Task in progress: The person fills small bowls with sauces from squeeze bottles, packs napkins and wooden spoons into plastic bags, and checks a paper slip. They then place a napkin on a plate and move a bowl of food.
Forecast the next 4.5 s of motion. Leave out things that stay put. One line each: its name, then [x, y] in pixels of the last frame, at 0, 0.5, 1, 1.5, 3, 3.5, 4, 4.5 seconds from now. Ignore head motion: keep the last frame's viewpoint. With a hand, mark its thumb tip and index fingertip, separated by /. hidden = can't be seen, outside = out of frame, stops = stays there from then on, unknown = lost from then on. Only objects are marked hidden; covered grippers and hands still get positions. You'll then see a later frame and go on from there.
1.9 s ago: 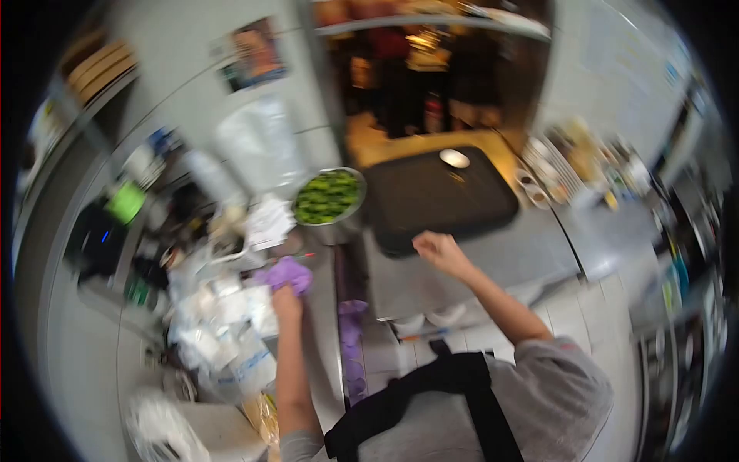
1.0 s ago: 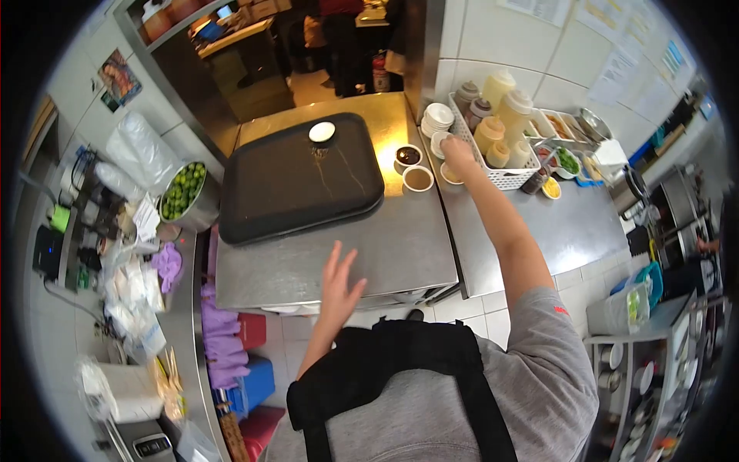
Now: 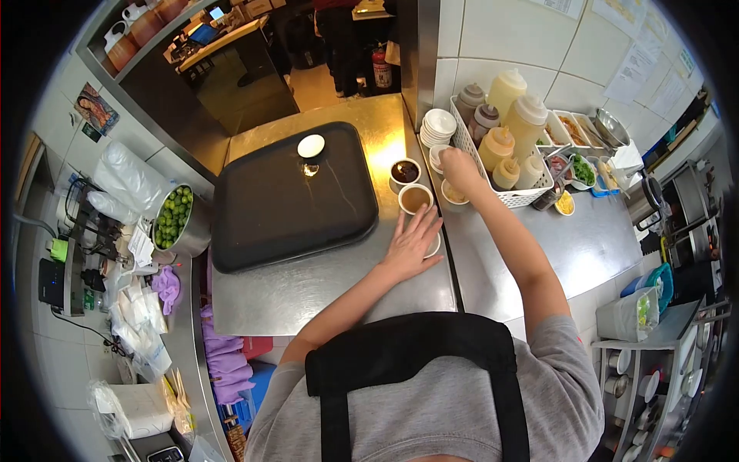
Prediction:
small white sauce bowl: [426, 241] [429, 229] [418, 219] stops
small white sauce bowl: [440, 157] [441, 155] [436, 249] [421, 261] stops
large squeeze bottle of brown sauce: [525, 126] [525, 126] [525, 126] [525, 126] [497, 223] [504, 201] [510, 224] [500, 210]
left hand: [441, 256]/[438, 219] [441, 240]/[441, 207] [410, 238]/[406, 199] [435, 282]/[431, 239] [356, 289]/[361, 280] [356, 289]/[360, 279] [360, 288]/[361, 277] [367, 285]/[370, 271]
right hand: [448, 165]/[444, 162] [447, 162]/[446, 156] [450, 266]/[448, 259] [535, 120]/[551, 99] [464, 233]/[450, 202] [461, 208]/[450, 193] [477, 237]/[468, 204] [496, 205]/[511, 161]

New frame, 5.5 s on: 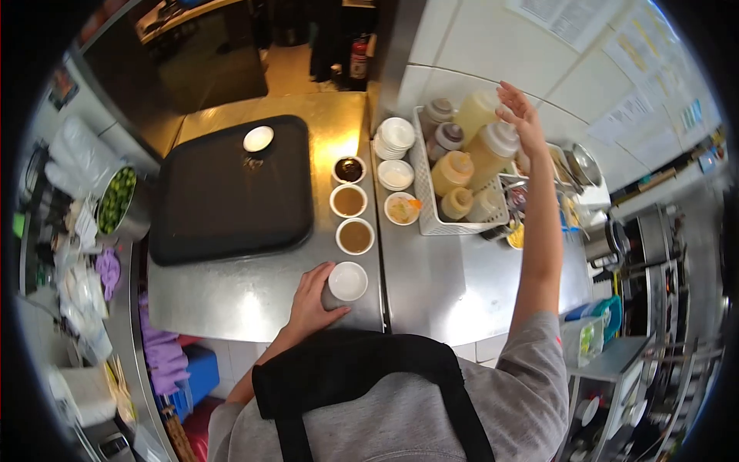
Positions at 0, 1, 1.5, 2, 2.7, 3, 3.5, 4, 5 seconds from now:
large squeeze bottle of orange sauce: [476, 113] [565, 117] [514, 304] [473, 296] [413, 332] [425, 322] [428, 313] [431, 315] [582, 113]
left hand: [345, 305]/[330, 262] [342, 306]/[331, 263] [336, 300]/[328, 264] [318, 302]/[308, 261] [302, 301]/[300, 270] [300, 300]/[298, 269] [302, 301]/[299, 268] [323, 303]/[318, 266] [354, 299]/[336, 249]
right hand: [499, 106]/[503, 83] [599, 132]/[619, 144] [543, 298]/[588, 296] [458, 296]/[524, 286] [398, 341]/[403, 290] [405, 331]/[395, 279] [407, 322]/[393, 274] [413, 327]/[400, 276] [584, 105]/[628, 119]

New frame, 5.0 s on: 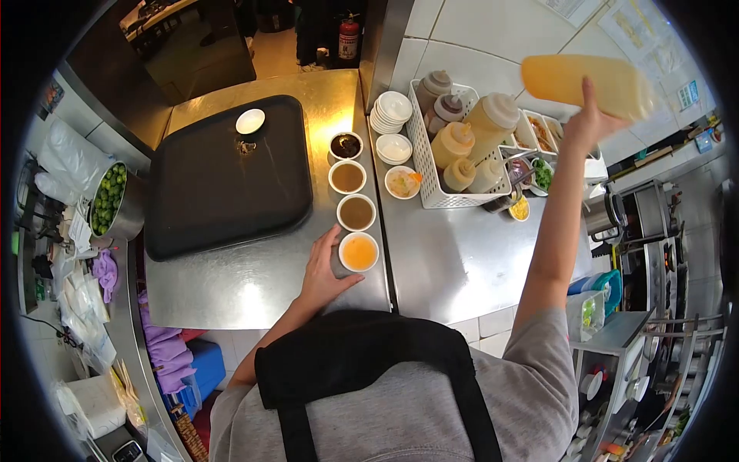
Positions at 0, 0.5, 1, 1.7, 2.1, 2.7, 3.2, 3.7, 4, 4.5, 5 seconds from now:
large squeeze bottle of orange sauce: [584, 83] [478, 84] stops
round white plate: hidden hidden hidden hidden hidden hidden hidden hidden hidden [547, 334] [497, 289]
left hand: [359, 277]/[337, 226] [359, 275]/[332, 222] [358, 274]/[333, 222] [299, 318]/[278, 285] [288, 354]/[282, 334] [381, 350]/[388, 337] [453, 308]/[460, 287] [348, 89]/[353, 41] unknown
right hand: [585, 76]/[629, 91] [510, 96]/[509, 87] [497, 113]/[499, 106] [368, 246]/[362, 242] [362, 247]/[370, 249] [503, 308]/[506, 311] [504, 264]/[517, 257] [511, 212]/[520, 207] [533, 233]/[538, 232] [547, 353]/[553, 355] [525, 296]/[535, 283]

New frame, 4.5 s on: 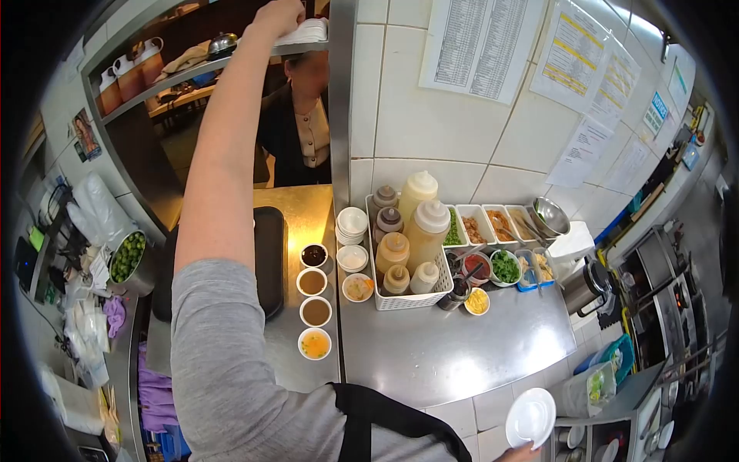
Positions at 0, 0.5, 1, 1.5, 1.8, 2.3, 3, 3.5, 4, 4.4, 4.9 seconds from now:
round white plate: [530, 419] [450, 381] [425, 372] [425, 372] [425, 372] [425, 372] [425, 372] [425, 372] [425, 372] [427, 365] [442, 392]
white paper napkin: [307, 25] [280, 16] [334, 155] [454, 311] [457, 319] [446, 338] [450, 335] [451, 331] [436, 349] [419, 362] [422, 386]
left hand: [296, 25]/[295, 21] [274, 19]/[271, 16] [309, 178]/[322, 161] [426, 273]/[452, 279] [441, 333]/[447, 318] [440, 323]/[459, 311] [453, 330]/[461, 322] [440, 334]/[444, 326] [415, 349]/[427, 347] [406, 344]/[407, 327] [434, 380]/[438, 363]
right hand: [531, 437]/[540, 438] [483, 385]/[495, 372] [466, 352]/[480, 334] [466, 356]/[463, 346] [483, 336]/[479, 328] [497, 358]/[478, 343] [491, 338]/[492, 339] [471, 349]/[470, 338] [464, 351]/[458, 346] [445, 367]/[445, 364] [461, 404]/[482, 388]

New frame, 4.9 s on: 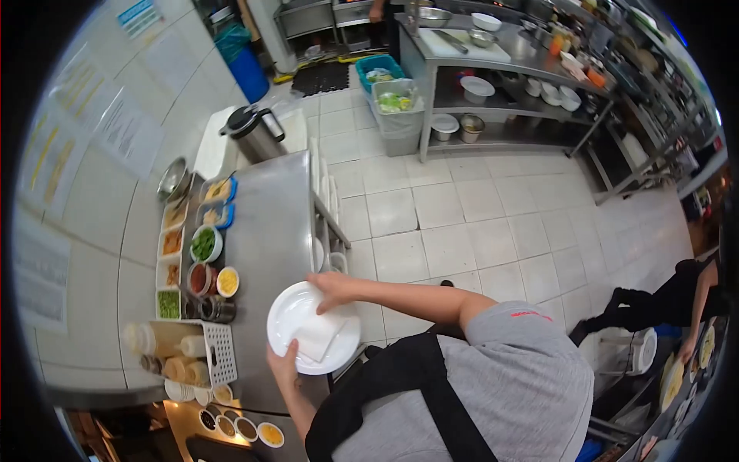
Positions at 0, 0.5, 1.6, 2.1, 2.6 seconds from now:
round white plate: [313, 327] [489, 178] [521, 53] [498, 51] [497, 53]
white paper napkin: [319, 334] [484, 191] [520, 55] [498, 54] [499, 54]
left hand: [295, 340]/[281, 332] [480, 177]/[471, 172] [507, 81]/[503, 79] [498, 147]/[491, 152] [517, 144]/[509, 151]
right hand: [322, 313]/[310, 285] [513, 171]/[509, 158] [532, 49]/[534, 48] [510, 44]/[514, 45] [489, 26]/[486, 29]

